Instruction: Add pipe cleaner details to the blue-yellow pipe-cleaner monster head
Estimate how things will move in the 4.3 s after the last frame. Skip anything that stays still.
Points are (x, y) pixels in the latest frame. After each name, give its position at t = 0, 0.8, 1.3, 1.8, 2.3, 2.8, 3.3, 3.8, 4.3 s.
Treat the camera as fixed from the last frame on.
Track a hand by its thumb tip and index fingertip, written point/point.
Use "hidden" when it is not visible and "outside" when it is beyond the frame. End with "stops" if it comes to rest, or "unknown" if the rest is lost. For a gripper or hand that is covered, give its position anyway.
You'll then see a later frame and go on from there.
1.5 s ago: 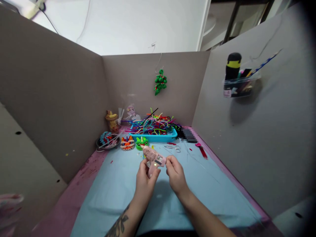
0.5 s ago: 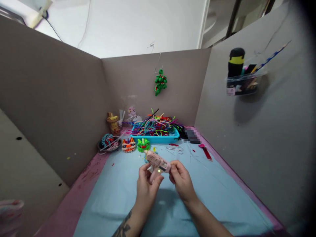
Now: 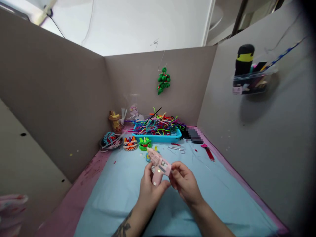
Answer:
pink hot glue gun: (159, 163) (160, 165) (167, 163) (175, 155) (179, 156) (174, 156) (173, 159) (169, 162) (169, 162)
small lilac pom-pom: hidden hidden (148, 175) (148, 172) (152, 170) (156, 169) (150, 163) stops
left hand: (166, 180)/(156, 163) (164, 179)/(156, 164) (174, 189)/(155, 159) (147, 175)/(151, 171) (155, 173)/(157, 172) (156, 169)/(154, 167) (150, 165)/(148, 162) (150, 165)/(148, 164) (150, 166)/(149, 165)
right hand: (173, 169)/(171, 170) (171, 173)/(171, 176) (168, 169)/(162, 167) (174, 166)/(181, 150) (180, 162)/(178, 161) (175, 169)/(185, 152) (174, 169)/(184, 154) (172, 173)/(179, 157) (172, 171)/(179, 156)

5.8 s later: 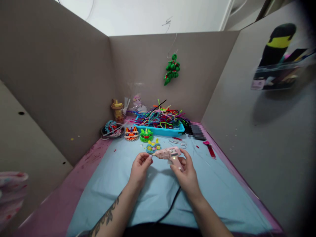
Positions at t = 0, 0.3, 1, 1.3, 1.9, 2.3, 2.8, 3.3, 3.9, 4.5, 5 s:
pink hot glue gun: (170, 155) (170, 154) (180, 151) (177, 151) (173, 154) (170, 156) stops
right hand: (173, 165)/(180, 150) (173, 165)/(180, 150) (180, 159)/(190, 147) (175, 160)/(186, 147) (171, 162)/(185, 149) (169, 164)/(181, 149) (170, 164)/(180, 149) (171, 164)/(180, 149) (172, 164)/(180, 149) stops

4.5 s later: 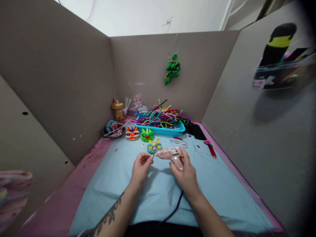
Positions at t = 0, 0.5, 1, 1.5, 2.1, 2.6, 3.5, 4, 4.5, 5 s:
pink hot glue gun: (171, 155) (171, 155) (171, 155) (170, 155) (171, 155) (170, 155) (170, 153) (120, 130) (108, 142) (97, 153)
small lilac pom-pom: (152, 156) (152, 156) (152, 156) (152, 156) (152, 156) (151, 156) (141, 154) (53, 159) (78, 158) (87, 156)
left hand: (152, 157)/(150, 158) (152, 157)/(150, 158) (152, 157)/(150, 158) (152, 157)/(150, 157) (152, 157)/(150, 157) (151, 156)/(149, 157) (140, 154)/(137, 154) (50, 163)/(43, 162) (79, 160)/(75, 162) (89, 157)/(84, 158)
right hand: (173, 163)/(180, 149) (174, 164)/(179, 149) (174, 164)/(180, 149) (175, 164)/(179, 150) (175, 164)/(180, 149) (174, 164)/(179, 150) (173, 160)/(170, 151) (105, 135)/(110, 135) unknown

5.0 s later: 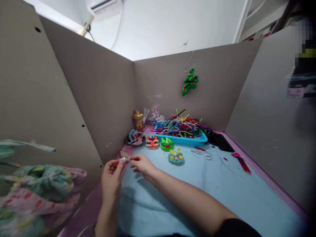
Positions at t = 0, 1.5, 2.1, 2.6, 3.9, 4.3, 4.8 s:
small lilac pom-pom: (121, 161) (166, 151) (168, 155) hidden hidden hidden hidden
left hand: (124, 162)/(119, 162) (168, 152)/(165, 151) (167, 155)/(169, 152) (167, 156)/(169, 152) (174, 158)/(167, 147) (174, 157)/(166, 146) (170, 152)/(163, 145)
right hand: (132, 162)/(134, 161) (188, 160)/(188, 160) (181, 158)/(181, 158) (178, 158)/(180, 157) (178, 157)/(177, 149) (177, 157)/(182, 146) (180, 153)/(184, 146)

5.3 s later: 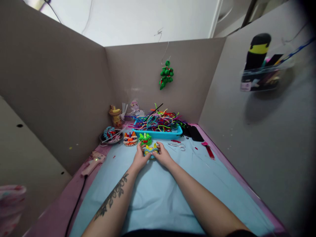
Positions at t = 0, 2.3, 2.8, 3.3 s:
right hand: (153, 153)/(156, 142) (156, 157)/(156, 142) (155, 159)/(156, 142) (155, 161)/(156, 142)

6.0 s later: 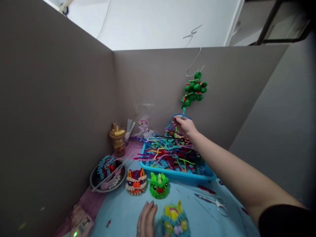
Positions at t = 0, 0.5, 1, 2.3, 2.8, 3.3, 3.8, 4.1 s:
teal pipe cleaner: hidden hidden hidden (177, 169) (163, 192) (143, 196) (121, 199) (128, 205)
bunch of multicolored pipe cleaners: (174, 147) (174, 150) (174, 149) (180, 152) (180, 152) (174, 151) (173, 150) (174, 153)
right hand: (175, 117)/(175, 119) (174, 137)/(172, 136) (176, 163)/(172, 160) (184, 166)/(183, 169) (182, 196)/(175, 191) (175, 150)/(172, 147) (170, 158)/(168, 150) (188, 157)/(179, 142)

